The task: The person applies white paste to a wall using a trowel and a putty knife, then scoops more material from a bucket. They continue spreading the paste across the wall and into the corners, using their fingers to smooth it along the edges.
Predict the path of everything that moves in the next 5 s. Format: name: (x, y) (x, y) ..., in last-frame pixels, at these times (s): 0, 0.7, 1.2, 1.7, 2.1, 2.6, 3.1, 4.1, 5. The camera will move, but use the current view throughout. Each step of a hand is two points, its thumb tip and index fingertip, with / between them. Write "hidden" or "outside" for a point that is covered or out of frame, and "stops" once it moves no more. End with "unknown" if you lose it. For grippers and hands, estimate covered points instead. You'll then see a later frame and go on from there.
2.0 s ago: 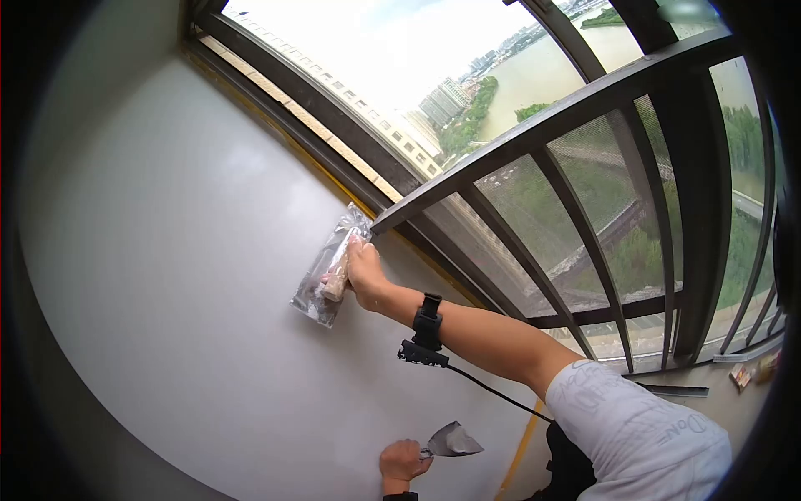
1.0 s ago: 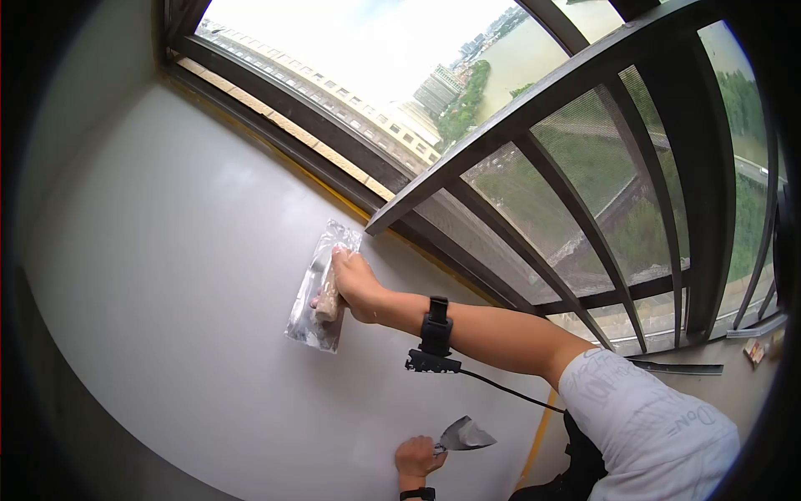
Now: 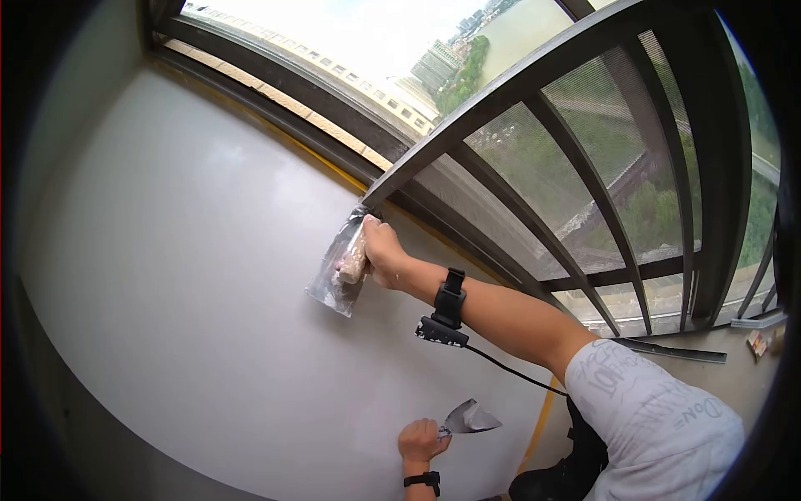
rectangular steel trowel: (343, 262) (425, 267) (399, 251) (310, 398) (295, 187) (296, 203) (178, 386) (584, 348) (480, 300)
putty knife with dark handle: (464, 420) (465, 422) (467, 423) (473, 425) (468, 421) (467, 424) (470, 422) (466, 388) (469, 406)
left hand: (445, 431)/(431, 433) (447, 431)/(434, 433) (446, 428)/(432, 431) (451, 433)/(438, 431) (447, 429)/(434, 431) (448, 434)/(433, 433) (449, 434)/(437, 433) (484, 405)/(481, 414) (451, 426)/(448, 419)
right hand: (367, 217)/(358, 229) (438, 275)/(449, 270) (410, 246)/(417, 240) (342, 404)/(340, 394) (297, 177)/(304, 170) (293, 187)/(300, 189) (172, 375)/(178, 371) (590, 346)/(578, 354) (496, 299)/(496, 296)

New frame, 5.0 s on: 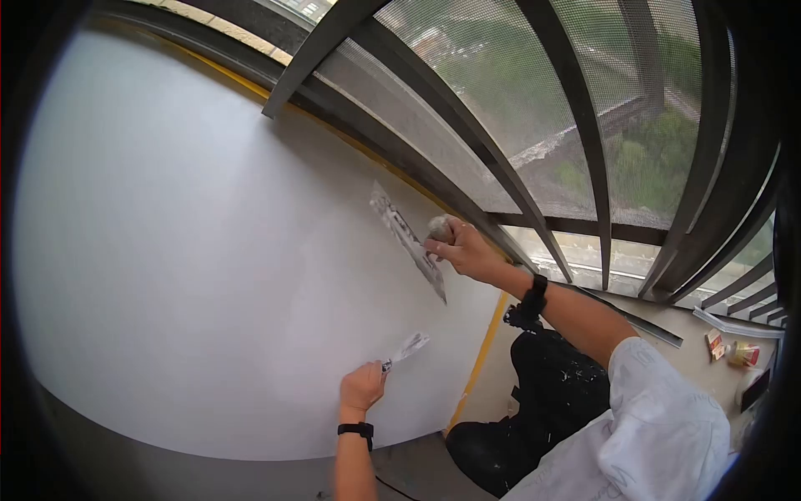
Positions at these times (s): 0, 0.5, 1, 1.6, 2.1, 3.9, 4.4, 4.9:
rectangular steel trowel: (409, 240) (356, 180) (331, 222) (350, 182) (256, 303) (283, 398) (292, 342) (308, 272)
putty knife with dark handle: (403, 352) (411, 354) (413, 355) (419, 363) (406, 371) outside outside outside
left hand: (384, 373)/(380, 365) (385, 371)/(383, 366) (384, 369)/(384, 365) (389, 377)/(389, 374) (389, 382)/(390, 377) outside unknown
right hand: (428, 242)/(430, 236) (379, 187)/(391, 178) (347, 225)/(360, 214) (367, 191)/(378, 184) (285, 313)/(287, 299) (293, 408)/(298, 402) unknown

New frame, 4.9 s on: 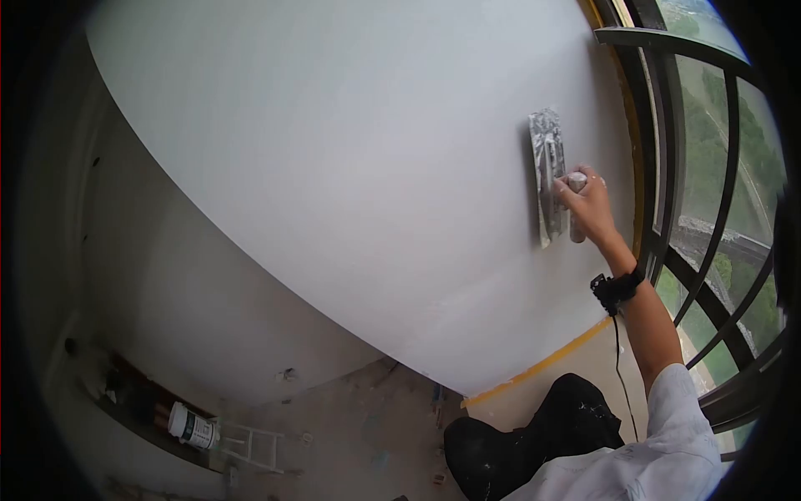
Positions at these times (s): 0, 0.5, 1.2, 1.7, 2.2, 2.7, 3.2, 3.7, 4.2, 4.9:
rectangular steel trowel: (549, 177) (335, 349) (403, 278) (468, 208) (339, 402) (374, 478) (396, 460) (422, 430) outside hidden
putty knife with dark handle: (395, 460) (397, 465) (407, 471) (413, 474) outside hidden hidden hidden hidden hidden
left hand: (416, 498)/(420, 498) (407, 475)/(414, 479) unknown
right hand: (539, 194)/(548, 194) (339, 359)/(343, 350) unknown

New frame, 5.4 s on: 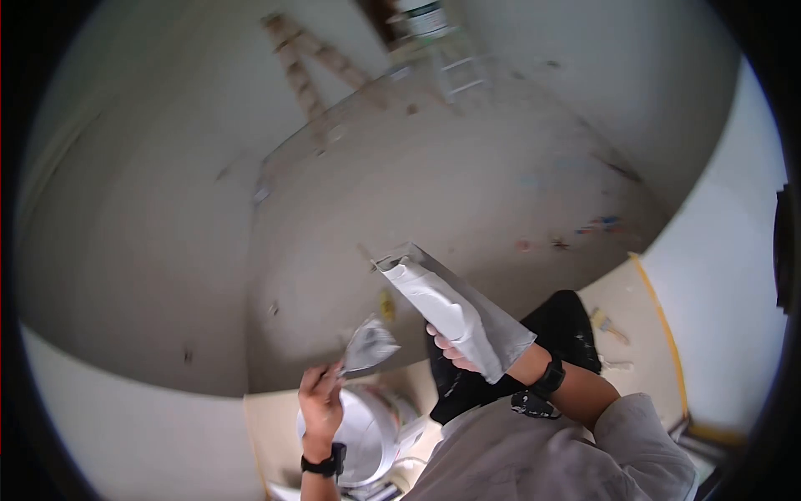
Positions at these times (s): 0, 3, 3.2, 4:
rectangular steel trowel: (453, 312) hidden hidden (679, 247)
putty knife with dark handle: (364, 349) hidden hidden (499, 217)

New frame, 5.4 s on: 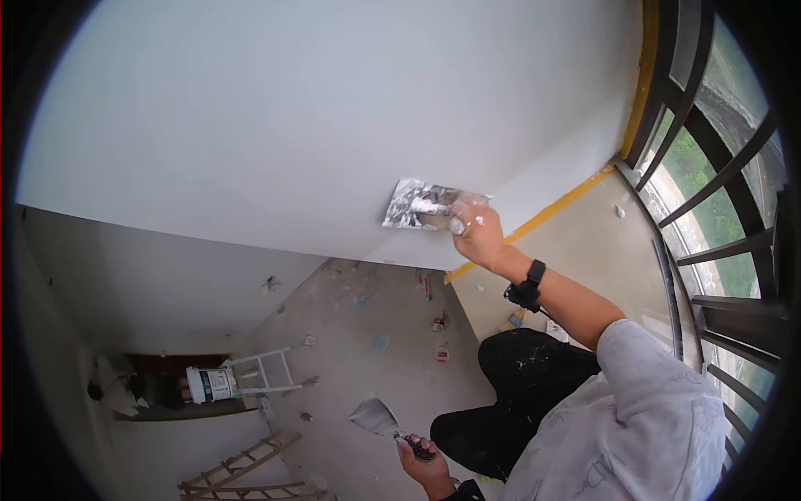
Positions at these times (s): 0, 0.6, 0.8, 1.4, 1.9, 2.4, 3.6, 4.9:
rectangular steel trowel: (436, 208) (407, 278) (347, 236) (306, 214) (452, 262) (486, 350) (583, 249) (625, 240)
putty knife with dark handle: (382, 422) (379, 463) (380, 454) (380, 433) (392, 434) (458, 379) (487, 377) (507, 306)
left hand: (397, 445)/(406, 441) (399, 479)/(404, 473) (402, 469)/(406, 462) (403, 451)/(407, 443) (408, 455)/(416, 448) (446, 403)/(461, 402) (468, 404)/(490, 404) (496, 343)/(494, 326)
right hand: (454, 221)/(452, 213) (422, 291)/(415, 283) (376, 253)/(363, 244) (303, 243)/(296, 234) (450, 275)/(446, 267) (474, 350)/(482, 338) (593, 256)/(564, 231) (625, 239)/(607, 215)

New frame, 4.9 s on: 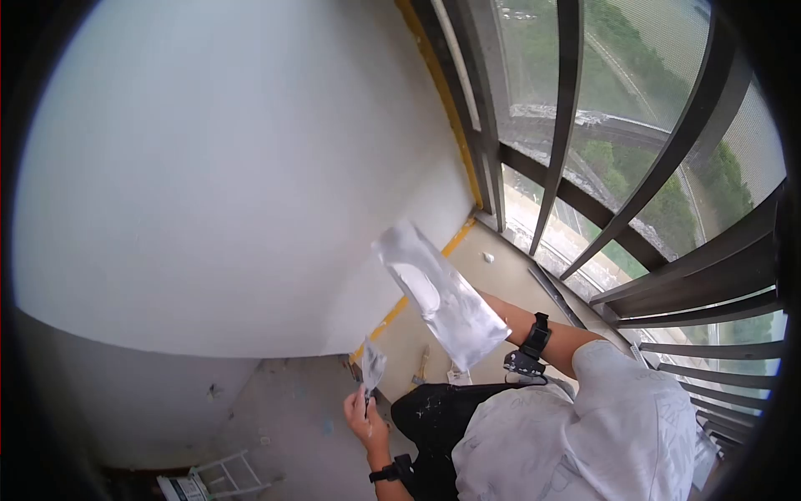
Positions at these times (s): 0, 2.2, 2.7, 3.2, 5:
rectangular steel trowel: (439, 294) hidden hidden (272, 238) hidden
putty knife with dark handle: (370, 372) hidden hidden (307, 492) hidden

